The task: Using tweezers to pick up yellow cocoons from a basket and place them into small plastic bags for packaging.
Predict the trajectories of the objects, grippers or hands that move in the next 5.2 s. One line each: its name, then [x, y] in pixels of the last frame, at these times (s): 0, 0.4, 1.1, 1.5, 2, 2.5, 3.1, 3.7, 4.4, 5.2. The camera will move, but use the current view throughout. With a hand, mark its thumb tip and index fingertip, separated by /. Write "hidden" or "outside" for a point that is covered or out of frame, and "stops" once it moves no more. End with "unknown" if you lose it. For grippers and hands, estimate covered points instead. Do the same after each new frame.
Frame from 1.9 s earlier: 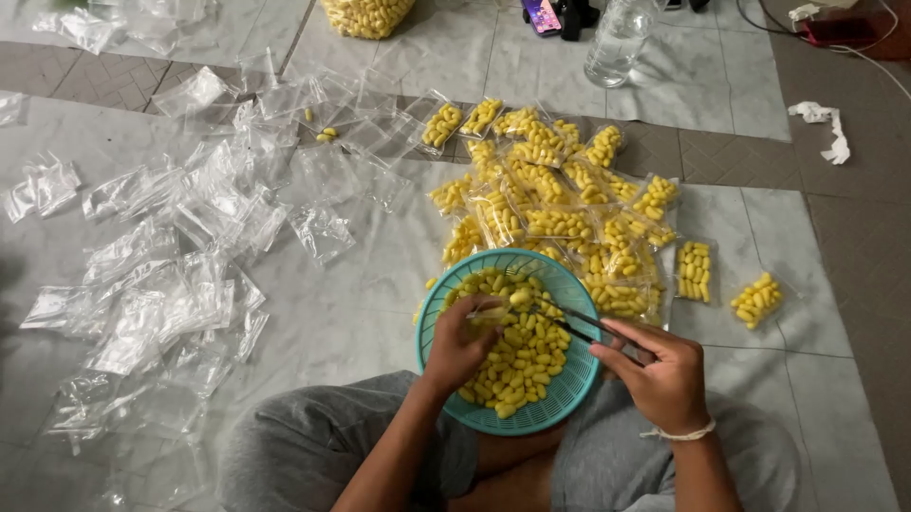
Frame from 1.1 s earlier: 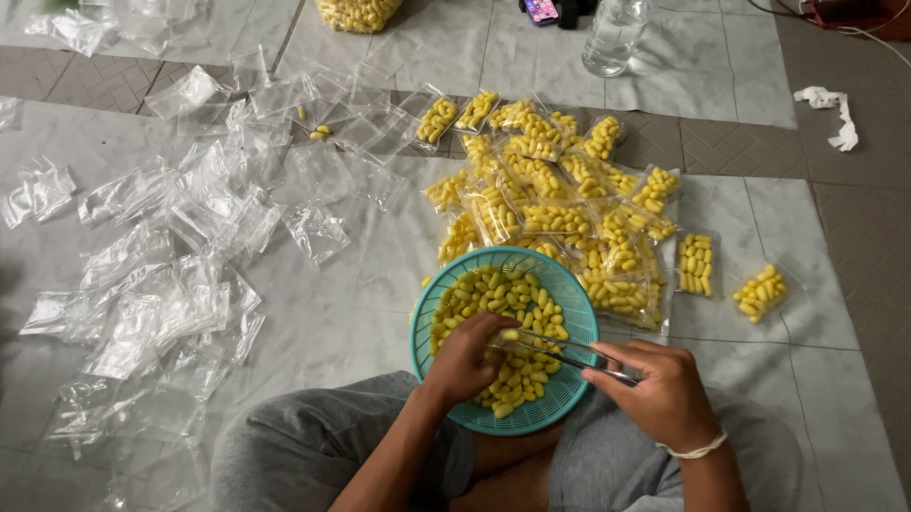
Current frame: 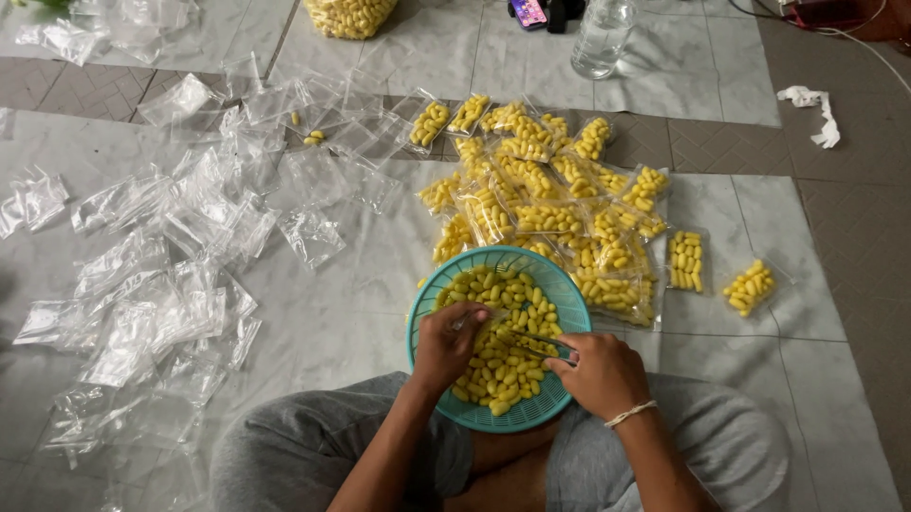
metal tongs: [541, 346] [578, 320] [553, 355] [565, 346] [536, 329] hidden hidden [509, 359] stops
small clear plastic bag of cocoons: [488, 334] [487, 320] [501, 349] [496, 343] [485, 346] [515, 384] [521, 379] [620, 128] stops
left hand: [486, 313]/[489, 310] [504, 333]/[501, 311] [518, 365]/[520, 331] [513, 343]/[514, 332] [479, 306]/[485, 309] [521, 336]/[528, 341] [508, 327]/[506, 342] [444, 292]/[447, 280] [234, 343]/[241, 333] [209, 421]/[223, 420]
right hand: [547, 366]/[557, 338] [594, 341]/[600, 312] [570, 375]/[568, 343] [592, 367]/[596, 329] [532, 346]/[550, 321] [535, 339]/[535, 351] [547, 333]/[547, 346] [600, 311]/[617, 294] [722, 327]/[753, 312] unknown

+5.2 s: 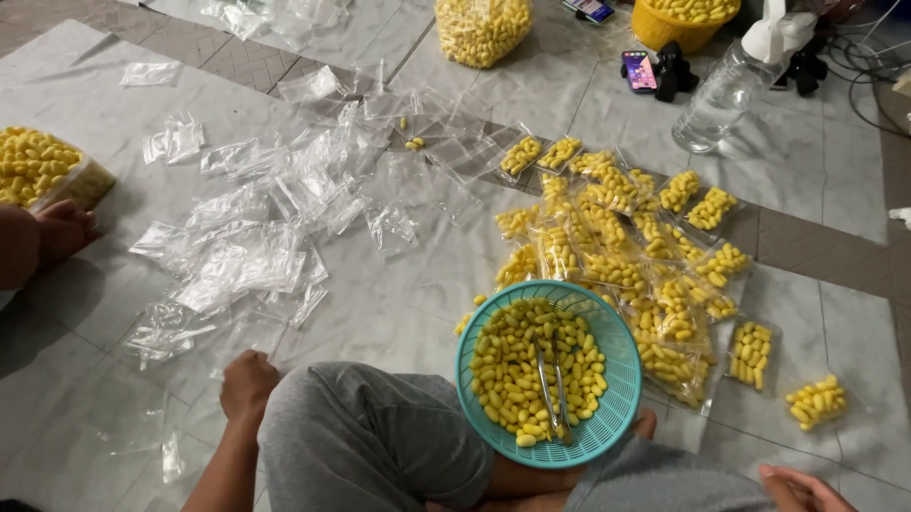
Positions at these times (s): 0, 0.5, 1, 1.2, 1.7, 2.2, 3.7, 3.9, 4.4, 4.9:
small clear plastic bag: hidden [395, 278] [547, 349] [555, 355] [573, 346] [559, 348] [543, 355] [551, 369] [547, 354] [543, 339]
left hand: [260, 369]/[270, 371] [409, 269]/[407, 267] [549, 339]/[543, 331] [537, 333]/[534, 326] [567, 372]/[560, 341] [565, 377]/[559, 355] [557, 391]/[533, 407] [558, 404]/[537, 420] [548, 352]/[569, 387] [553, 363]/[565, 376]

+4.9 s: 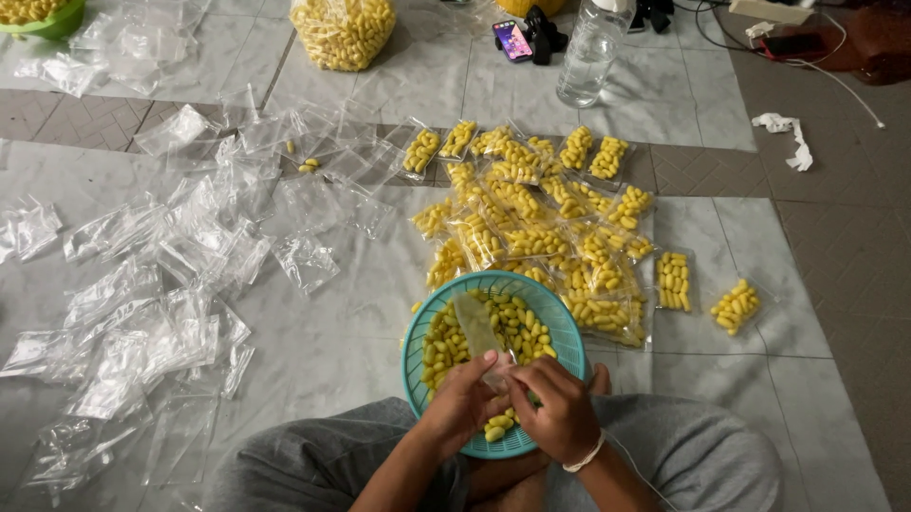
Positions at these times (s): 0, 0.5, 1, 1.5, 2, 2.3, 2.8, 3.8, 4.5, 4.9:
metal tongs: hidden [512, 385] [508, 358] [518, 346] [500, 382] [501, 372] [505, 366] [469, 361] [524, 366] [533, 386]
small clear plastic bag: [480, 334] [463, 331] [456, 329] [401, 308] [384, 314] [423, 324] [429, 332] [463, 361] [505, 357] [507, 395]
left hand: [496, 355]/[512, 363] [476, 342]/[494, 340] [472, 344]/[486, 332] [424, 332]/[436, 307] [413, 329]/[421, 304] [462, 346]/[456, 316] [466, 352]/[460, 329] [457, 346]/[493, 350] [518, 401]/[500, 337] [520, 409]/[515, 376]
right hand: [512, 375]/[509, 379] [517, 381]/[519, 374] [515, 403]/[526, 376] [518, 363]/[533, 370] [505, 396]/[518, 384] [508, 387]/[520, 370] [527, 389]/[546, 341] [487, 407]/[494, 365] [518, 381]/[528, 336] [565, 354]/[550, 342]

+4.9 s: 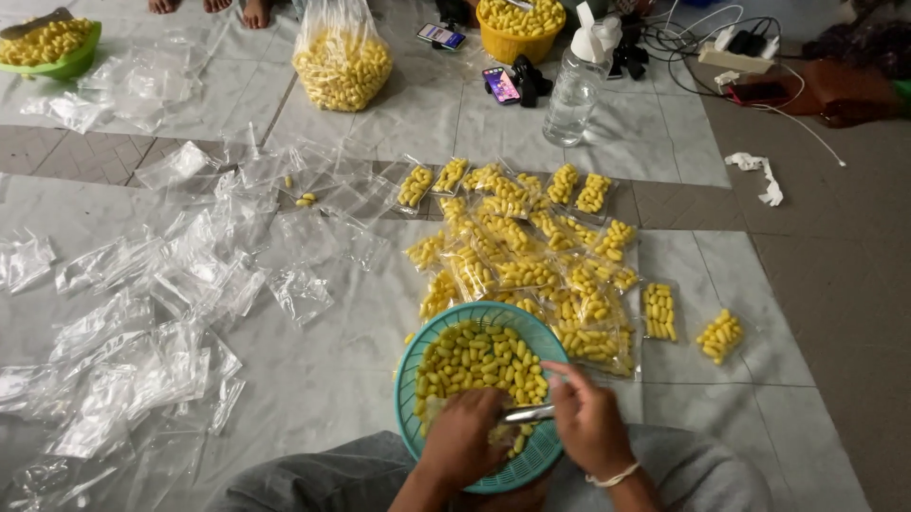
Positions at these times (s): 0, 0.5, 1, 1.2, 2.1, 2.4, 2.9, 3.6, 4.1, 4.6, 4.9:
metal tongs: [524, 414] [521, 407] [527, 377] [517, 405] [541, 385] [519, 408] [540, 396] [548, 381] [548, 371] [520, 379] [529, 370]
small clear plastic bag: [498, 424] [466, 391] [456, 393] stops
left hand: [511, 438]/[507, 404] [492, 395]/[474, 351] [469, 386]/[466, 366] [470, 385]/[465, 364] [471, 388]/[453, 351] [476, 400]/[467, 358] [477, 395]/[464, 357] stops
right hand: [555, 381]/[540, 370] [523, 419]/[546, 430] [528, 397]/[543, 387] [513, 418]/[535, 430] [549, 410]/[551, 377] [530, 431]/[529, 394] [535, 410]/[550, 392] [555, 401]/[557, 383] [549, 398]/[558, 377] [514, 397]/[535, 380] [531, 388]/[542, 369]

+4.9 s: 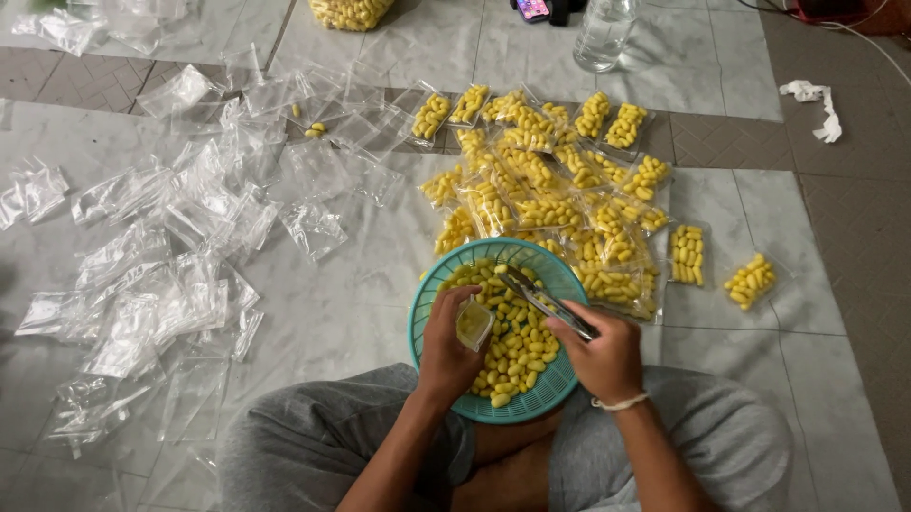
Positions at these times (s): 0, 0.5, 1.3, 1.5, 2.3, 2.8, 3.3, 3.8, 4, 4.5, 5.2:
metal tongs: [548, 304] [552, 332] [550, 323] [543, 321] [554, 303] [539, 325] [557, 319] [561, 303] [552, 315] [568, 314] [552, 328]
right hand: [549, 323]/[562, 305] [559, 353]/[561, 322] [542, 336]/[559, 324] [541, 335]/[553, 324] [553, 320]/[567, 302] [550, 349]/[556, 316] [553, 330]/[572, 326] [562, 320]/[577, 303] [562, 338]/[573, 310] [569, 335]/[581, 309] [554, 340]/[565, 336]

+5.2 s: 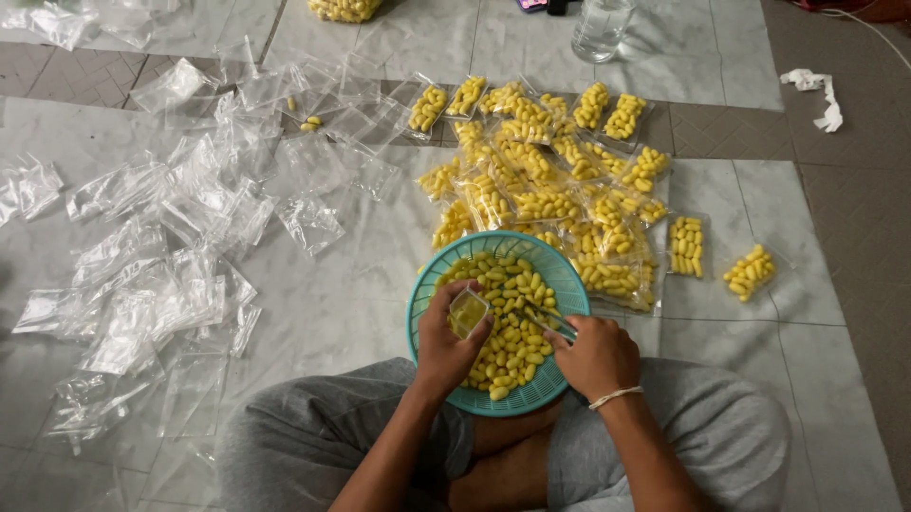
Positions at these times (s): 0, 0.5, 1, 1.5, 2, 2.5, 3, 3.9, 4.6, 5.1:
metal tongs: [549, 321] [553, 319] [567, 296] [568, 294] [559, 305] [545, 321] [559, 308] [547, 316] [532, 301] [536, 299]
right hand: [552, 333]/[563, 329] [550, 336]/[568, 319] [581, 320]/[584, 302] [569, 311]/[582, 301] [554, 318]/[573, 309] [557, 341]/[558, 315] [555, 322]/[575, 310] [553, 334]/[560, 309] [528, 315]/[545, 300] [530, 313]/[550, 296]

